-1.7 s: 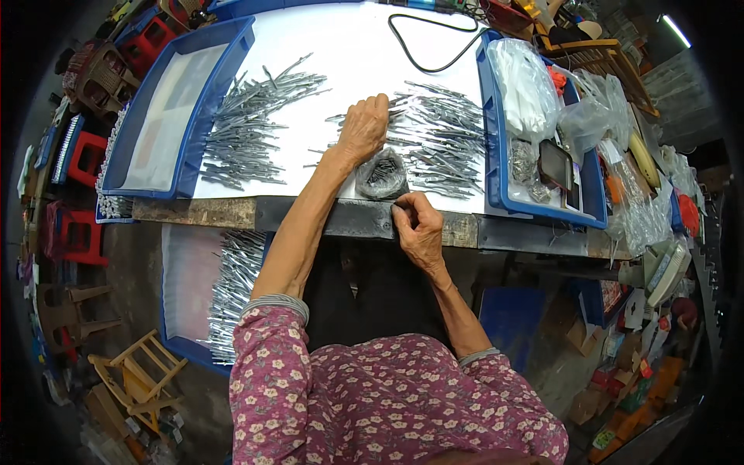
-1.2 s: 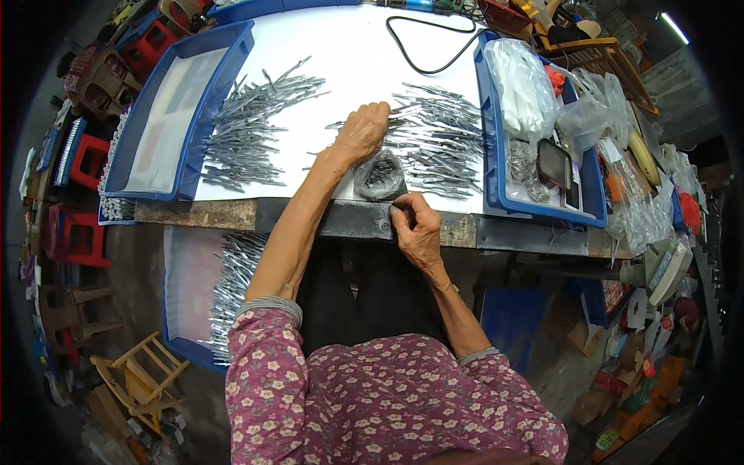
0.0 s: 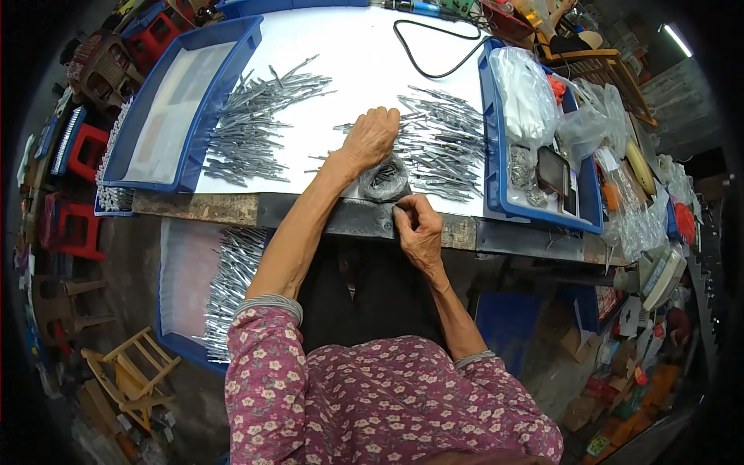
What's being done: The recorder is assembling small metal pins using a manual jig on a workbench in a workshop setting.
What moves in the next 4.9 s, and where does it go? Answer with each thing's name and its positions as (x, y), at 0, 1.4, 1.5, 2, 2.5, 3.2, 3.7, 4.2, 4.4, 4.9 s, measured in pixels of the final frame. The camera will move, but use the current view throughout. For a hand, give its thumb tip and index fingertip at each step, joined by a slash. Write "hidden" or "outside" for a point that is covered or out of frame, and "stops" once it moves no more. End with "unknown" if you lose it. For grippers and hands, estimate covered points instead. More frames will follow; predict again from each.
large bundle of silver metal pins: (393, 126) (343, 93) (341, 94) (332, 113) (310, 115) (315, 145) (335, 154) stops
left hand: (384, 130)/(385, 127) (356, 106)/(350, 100) (355, 106)/(350, 100) (350, 120)/(345, 106) (320, 105)/(319, 104) (331, 142)/(325, 136) (353, 161)/(346, 146) (356, 162)/(348, 142) (356, 162)/(353, 151) (359, 161)/(354, 154)

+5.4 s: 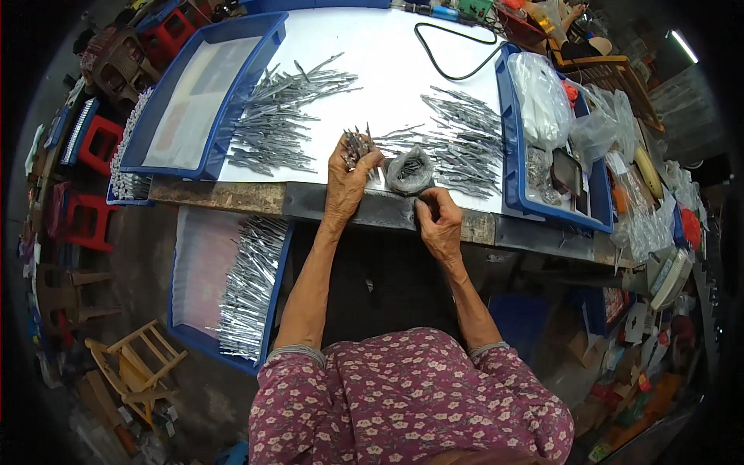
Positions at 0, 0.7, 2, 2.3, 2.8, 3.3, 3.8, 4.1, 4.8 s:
large bundle of silver metal pins: (358, 148) (362, 150) (346, 160) (351, 155) (358, 142) (355, 143) (345, 145) (343, 145) (337, 144)
left hand: (379, 154)/(374, 148) (382, 159)/(376, 146) (368, 164)/(359, 153) (371, 160)/(363, 150) (378, 148)/(375, 143) (372, 152)/(370, 147) (357, 149)/(347, 132) (356, 147)/(353, 135) (350, 137)/(350, 136)
right hand: (418, 202)/(423, 199) (424, 200)/(427, 196) (411, 187)/(410, 182) (410, 183)/(410, 177) (420, 171)/(419, 161) (412, 170)/(414, 159) (404, 173)/(400, 162) (401, 163)/(404, 159) (401, 152)/(405, 151)

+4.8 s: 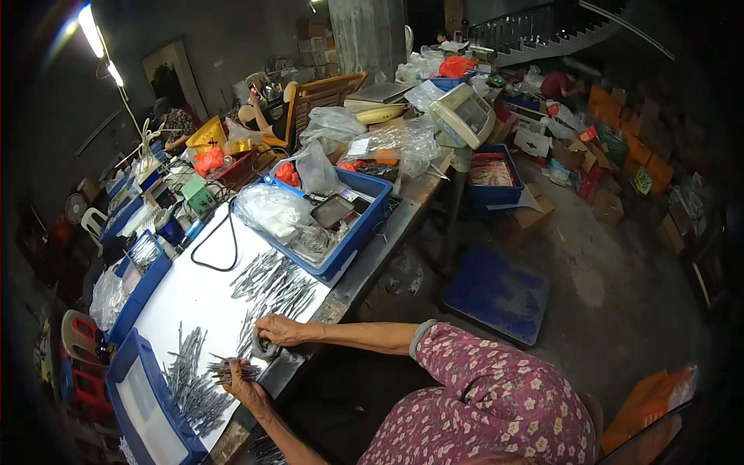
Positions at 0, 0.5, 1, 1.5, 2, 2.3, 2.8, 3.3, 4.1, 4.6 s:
large bundle of silver metal pins: (231, 371) (239, 373) (255, 372) (267, 383) (284, 380) (290, 378) (297, 376) stops
left hand: (231, 360)/(231, 360) (220, 363)/(227, 363) (234, 361)/(242, 366) (251, 368)/(259, 369) (277, 366)/(286, 363) (284, 368)/(294, 365) (291, 366)/(304, 358) (296, 368)/(306, 360) (302, 368)/(309, 360) (304, 367)/(308, 359)
right hand: (259, 336)/(261, 332) (263, 333)/(264, 329) (266, 339)/(258, 334) (266, 333)/(262, 327) (281, 331)/(276, 326) (290, 338)/(285, 331) (291, 345)/(284, 339) stops

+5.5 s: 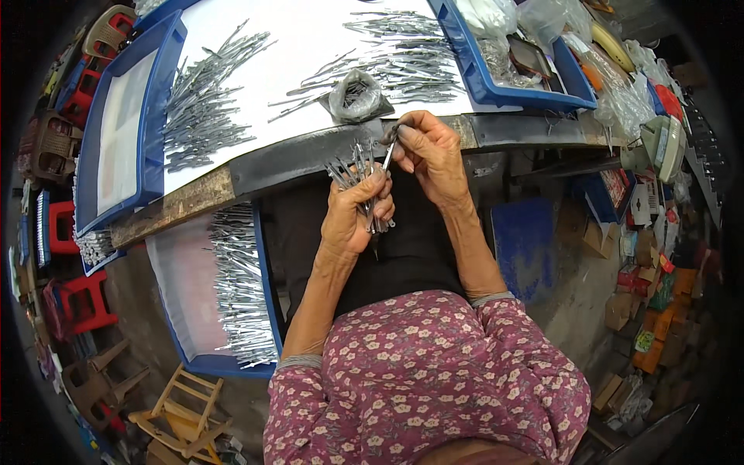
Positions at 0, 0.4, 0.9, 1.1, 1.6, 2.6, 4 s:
large bundle of silver metal pins: (362, 181) (370, 184) (374, 188) (373, 186) (373, 187) (370, 187) (305, 49)
left hand: (375, 172)/(381, 173) (386, 177)/(390, 177) (392, 179)/(395, 181) (391, 178)/(392, 182) (390, 180)/(394, 182) (387, 182)/(388, 181) (315, 53)/(307, 50)
right hand: (403, 130)/(397, 126) (411, 129)/(403, 125) (407, 131)/(401, 128) (406, 131)/(400, 128) (405, 133)/(398, 130) (400, 134)/(394, 134) (429, 99)/(426, 100)

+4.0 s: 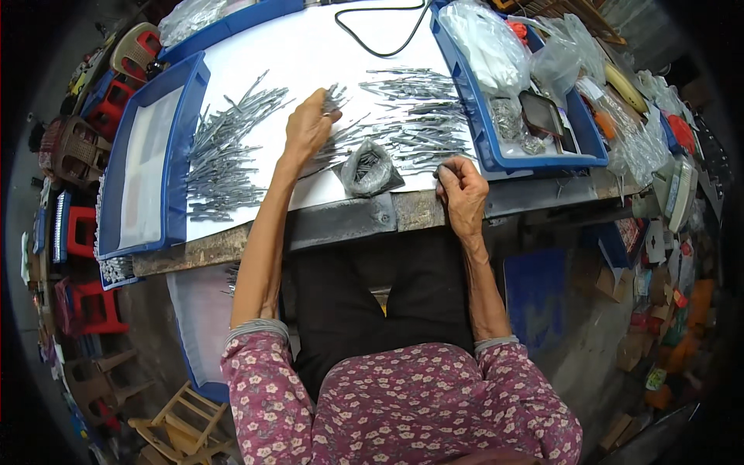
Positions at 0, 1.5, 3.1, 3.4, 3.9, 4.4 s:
large bundle of silver metal pins: (329, 107) (356, 119) hidden hidden hidden hidden
small bundle of silver metal pins: hidden hidden (272, 99) (269, 103) (262, 93) (230, 115)
left hand: (339, 112)/(331, 108) (381, 126)/(371, 97) (280, 110)/(279, 97) (273, 113)/(274, 105) (265, 97)/(262, 95) (220, 95)/(227, 97)

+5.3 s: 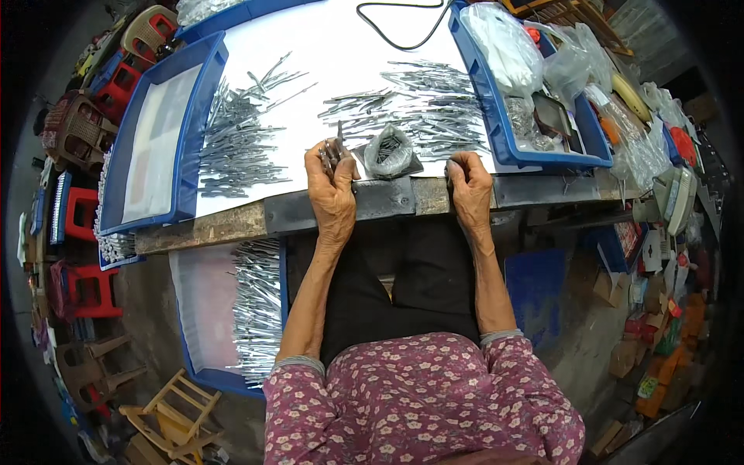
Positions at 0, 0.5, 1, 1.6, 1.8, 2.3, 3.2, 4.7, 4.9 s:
small bundle of silver metal pins: (334, 153) (342, 157) (384, 189) (404, 225) (402, 226) (401, 232) (406, 238) (400, 245) (399, 243)
pinch of tiny dark metal springs: hidden hidden hidden (432, 192) (430, 195) (431, 200) (425, 223) hidden hidden
left hand: (349, 157)/(338, 144) (352, 154)/(355, 154) (394, 190)/(394, 193) (415, 227)/(418, 228) (413, 229)/(417, 230) (412, 236)/(412, 237) (417, 242)/(414, 245) (409, 248)/(411, 247) (409, 247)/(410, 245)
right hand: (453, 163)/(452, 164) (454, 160)/(452, 162) (458, 161)/(455, 160) (443, 188)/(436, 187) (441, 192)/(434, 191) (436, 198)/(429, 198) (433, 222)/(430, 225) (393, 154)/(394, 152) (394, 151)/(398, 148)

